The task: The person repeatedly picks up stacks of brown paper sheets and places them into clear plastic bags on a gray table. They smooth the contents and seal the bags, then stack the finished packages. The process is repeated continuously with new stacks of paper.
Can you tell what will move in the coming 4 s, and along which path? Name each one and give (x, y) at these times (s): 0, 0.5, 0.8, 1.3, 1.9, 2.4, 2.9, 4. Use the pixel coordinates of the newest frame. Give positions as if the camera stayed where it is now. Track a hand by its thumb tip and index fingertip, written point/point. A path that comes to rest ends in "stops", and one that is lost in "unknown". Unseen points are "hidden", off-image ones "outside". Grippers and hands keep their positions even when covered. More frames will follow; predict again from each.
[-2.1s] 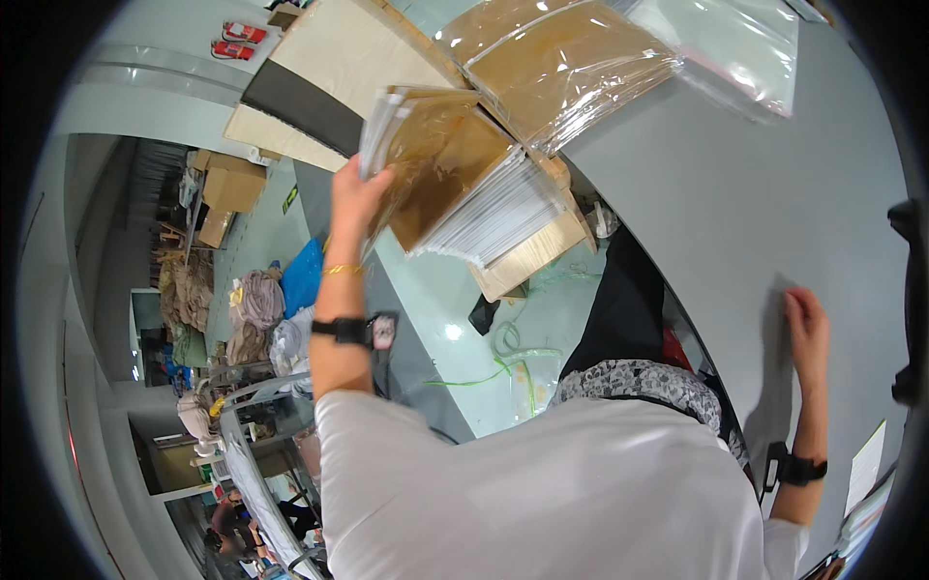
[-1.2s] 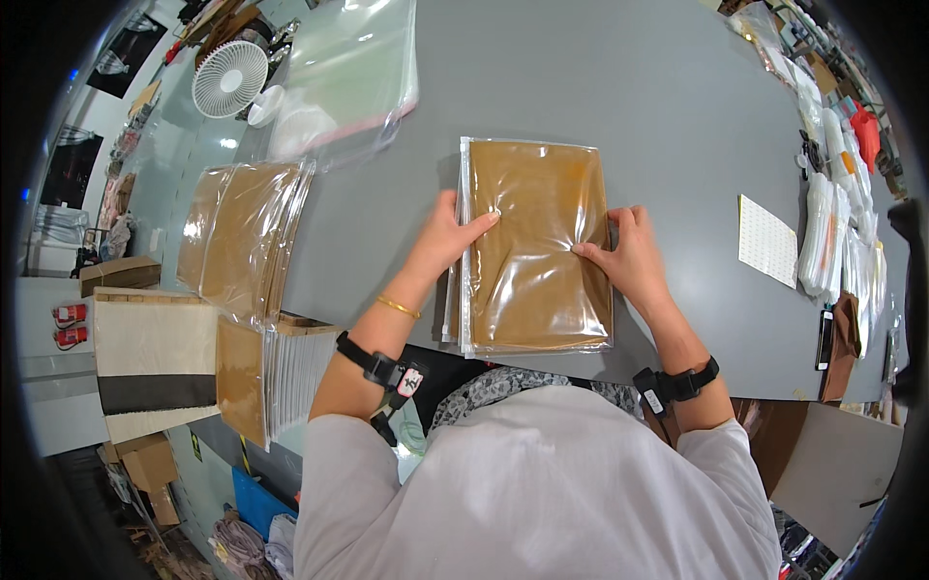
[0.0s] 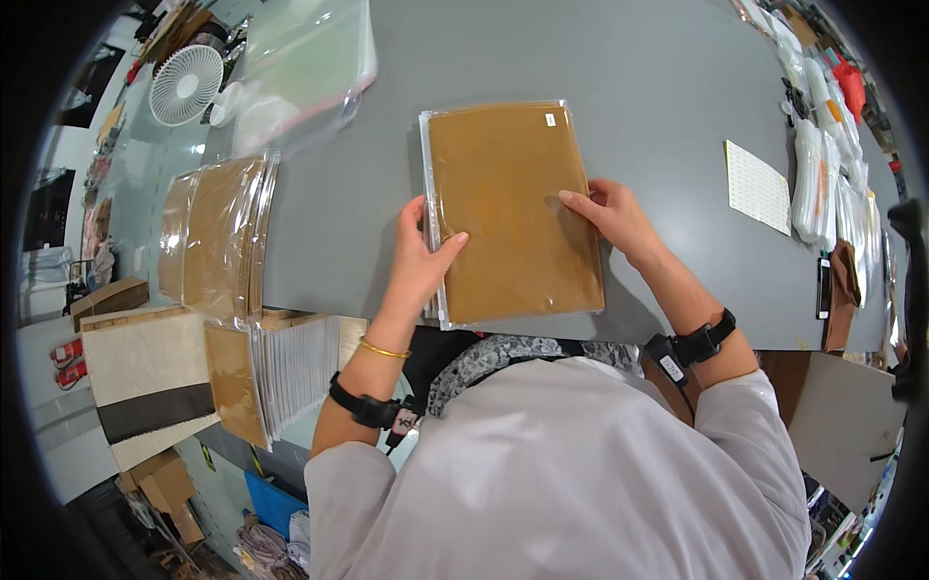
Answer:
stack of brown sheets in sleeves: (511, 212) (526, 208) (529, 199) (529, 198) (611, 177) (566, 201) (552, 165) (522, 128)
clear plastic bag: (305, 72) (305, 72) (311, 76) (310, 72) (426, 92) (457, 78) (454, 79) (429, 78)
left hand: (461, 234)/(427, 198) (401, 187)/(399, 181) (295, 134)/(297, 134) (307, 135)/(312, 127) (470, 141)/(464, 135) (447, 176)/(441, 162) (439, 174)/(435, 172) (498, 202)/(502, 207)
right hand: (564, 198)/(573, 190) (581, 217)/(579, 207) (590, 217)/(588, 208) (584, 218)/(580, 208) (681, 228)/(670, 194) (603, 209)/(599, 202) (599, 166)/(575, 165) (592, 186)/(556, 122)

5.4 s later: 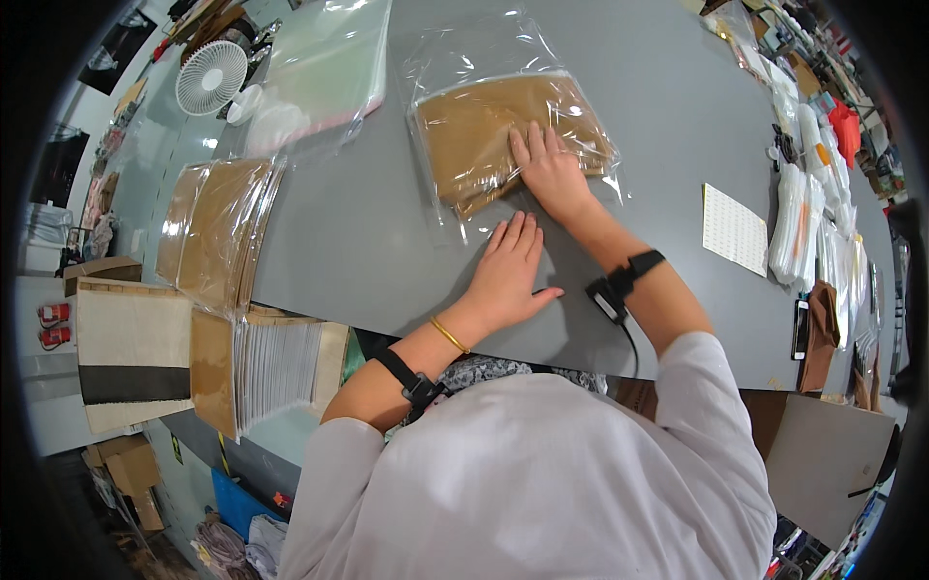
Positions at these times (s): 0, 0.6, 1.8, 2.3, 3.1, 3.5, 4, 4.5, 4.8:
stack of brown sheets in sleeves: (505, 138) (472, 51) (466, 38) stops
stack of brown sheets in sleeves: (213, 371) (213, 371) (213, 371) (213, 371) (202, 354) (204, 356) (192, 410) (488, 306) (566, 319)
clear plastic bag: (501, 116) (480, 108) (491, 135) (491, 135) (491, 135) (491, 135) (491, 135) (491, 135) (506, 109)
left hand: (556, 290)/(538, 229) (554, 309)/(544, 258) (415, 320)/(405, 304) (252, 369)/(216, 351) (237, 364)/(217, 351) (236, 365)/(219, 349) (185, 428)/(180, 413) (398, 278)/(405, 265) (464, 165)/(474, 132)
right hand: (532, 159)/(519, 127) (495, 70)/(485, 46) (492, 108)/(479, 87) (611, 264)/(594, 241) (615, 265)/(603, 241) (615, 266)/(605, 241) (426, 340)/(408, 308) (541, 295)/(535, 259) (603, 318)/(601, 294)

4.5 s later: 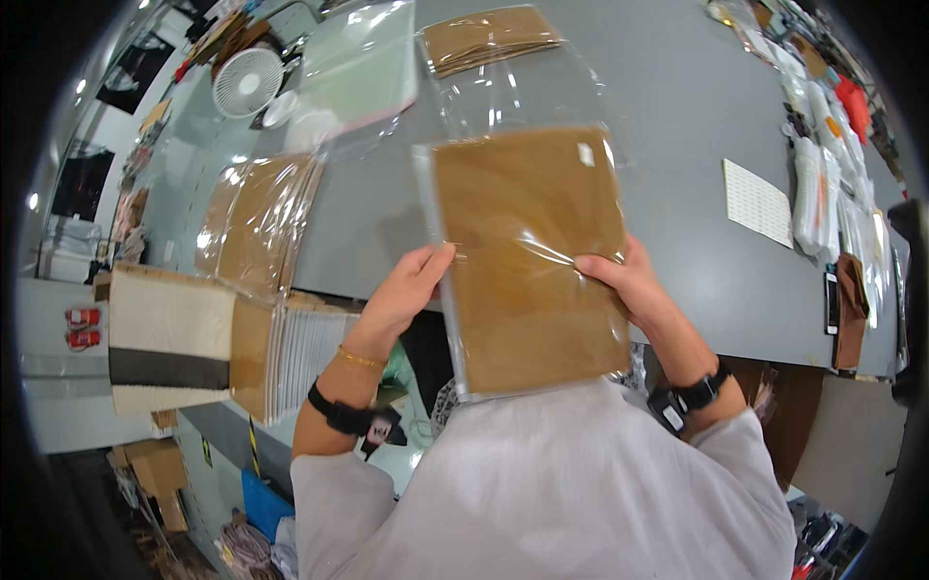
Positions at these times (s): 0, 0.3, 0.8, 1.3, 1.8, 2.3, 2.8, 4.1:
stack of brown sheets in sleeves: (530, 261) (604, 284) (565, 235) (591, 181) (593, 173) (572, 168) (566, 152) (521, 108)
clear plastic bag: (515, 84) (533, 98) (527, 81) (528, 97) (515, 93) (509, 97) (526, 94) (521, 113)
left hand: (440, 253)/(446, 245) (498, 152)/(505, 121) (493, 134)/(495, 113) (487, 168)/(486, 170) (502, 166)/(498, 166) (489, 205)/(489, 213) (562, 244)/(563, 222) (592, 273)/(567, 214)
right hand: (578, 260)/(570, 231) (639, 285)/(635, 264) (604, 230)/(600, 221) (642, 186)/(623, 182) (539, 227)/(545, 167) (588, 222)/(574, 158) (611, 192)/(593, 159) (547, 142)/(525, 118)

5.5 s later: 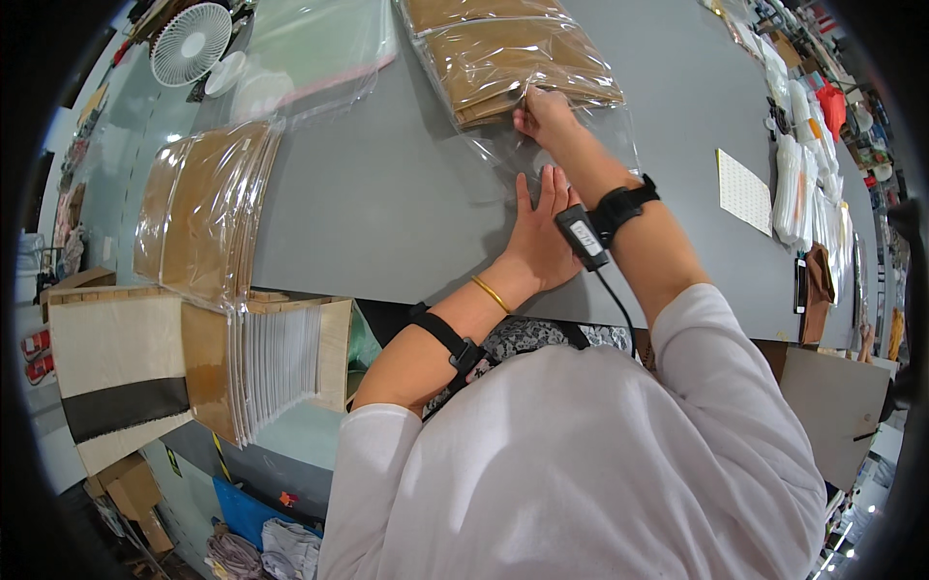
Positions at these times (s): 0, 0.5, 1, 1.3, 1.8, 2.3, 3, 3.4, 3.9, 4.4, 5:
stack of brown sheets in sleeves: (479, 7) (479, 7) (479, 7) (479, 7) (512, 8) (498, 10) (474, 14) (200, 47) (162, 197) hidden hidden
stack of brown sheets in sleeves: (520, 70) (526, 78) (526, 78) (526, 78) (530, 86) (517, 95) (516, 102) (243, 158) (224, 205) (214, 183) (214, 183)
clear plastic bag: (520, 80) (535, 94) (556, 98) (545, 108) (552, 67) (523, 62) (496, 70) (194, 152) (207, 205) (187, 180) (187, 180)
left hand: (590, 248)/(577, 192) (528, 208)/(521, 191) (504, 148)/(515, 111) (451, 158)/(475, 121) (448, 173)/(455, 153) (418, 112)/(405, 118) (457, 47)/(452, 41) (157, 156)/(137, 138) (200, 345)/(188, 346) (242, 364)/(218, 360) (236, 370)/(220, 364)
right hand: (519, 84)/(516, 99) (530, 169)/(523, 162) (542, 216)/(539, 212) (780, 338)/(785, 337) (631, 141)/(619, 132) (607, 96)/(620, 97) (601, 64)/(593, 66) outside (227, 121)/(232, 94) (446, 143)/(438, 137) (599, 183)/(594, 177)

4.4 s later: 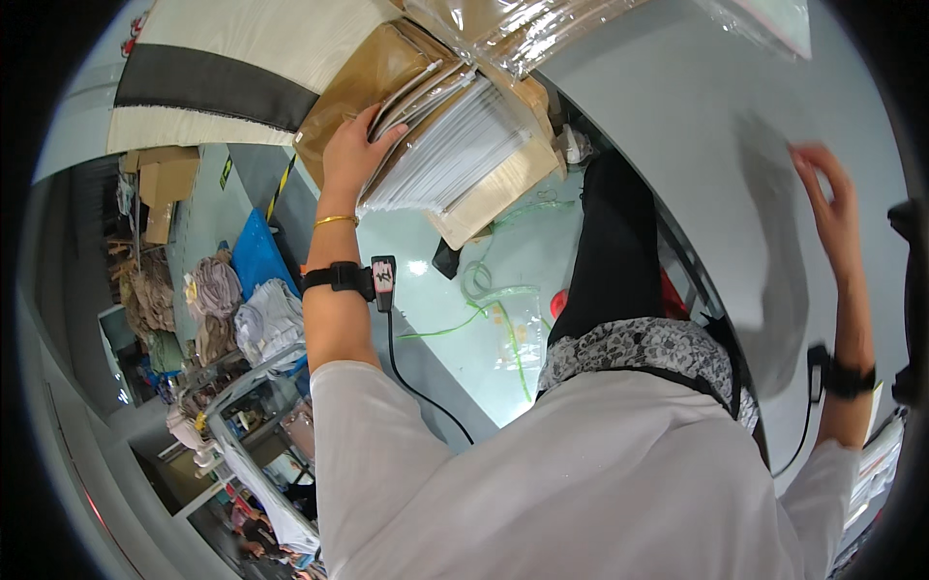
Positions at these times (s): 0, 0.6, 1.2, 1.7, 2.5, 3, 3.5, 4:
stack of brown sheets in sleeves: (374, 99) (372, 105) (698, 231) (824, 279) (804, 292) (791, 293) (798, 300) (822, 314)
clear plastic bag: outside outside outside outside outside outside hidden (825, 112)
left hand: (407, 130)/(377, 107) (389, 130)/(377, 112) (599, 210)/(589, 125) (780, 205)/(801, 227) (763, 263)/(779, 208) outside unknown
right hand: (802, 165)/(796, 150) (825, 306)/(826, 297) (770, 264)/(751, 157) (834, 310)/(839, 296) (822, 322)/(813, 314) (813, 337)/(808, 322) (818, 341)/(818, 323) (834, 362)/(834, 348)

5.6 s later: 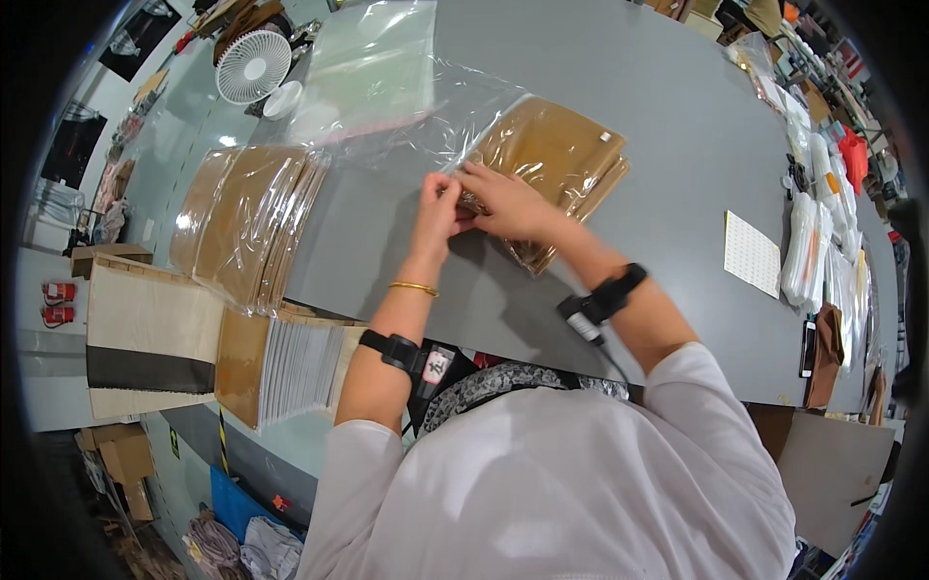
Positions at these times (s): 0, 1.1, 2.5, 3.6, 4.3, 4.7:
stack of brown sheets in sleeves: (549, 174) (551, 305) (553, 181) (514, 93) (508, 78) hidden
clear plastic bag: (436, 123) (552, 221) (536, 132) (532, 162) (544, 145) (544, 145)
left hand: (450, 181)/(447, 188) (429, 344)/(431, 333) (562, 292)/(552, 252) (574, 340)/(573, 300) (492, 350)/(496, 337) (284, 371)/(246, 352)
right hand: (481, 213)/(470, 184) (646, 359)/(643, 361) (566, 236)/(556, 202) (517, 140)/(521, 115) (541, 144)/(532, 121) (615, 290)/(596, 260)

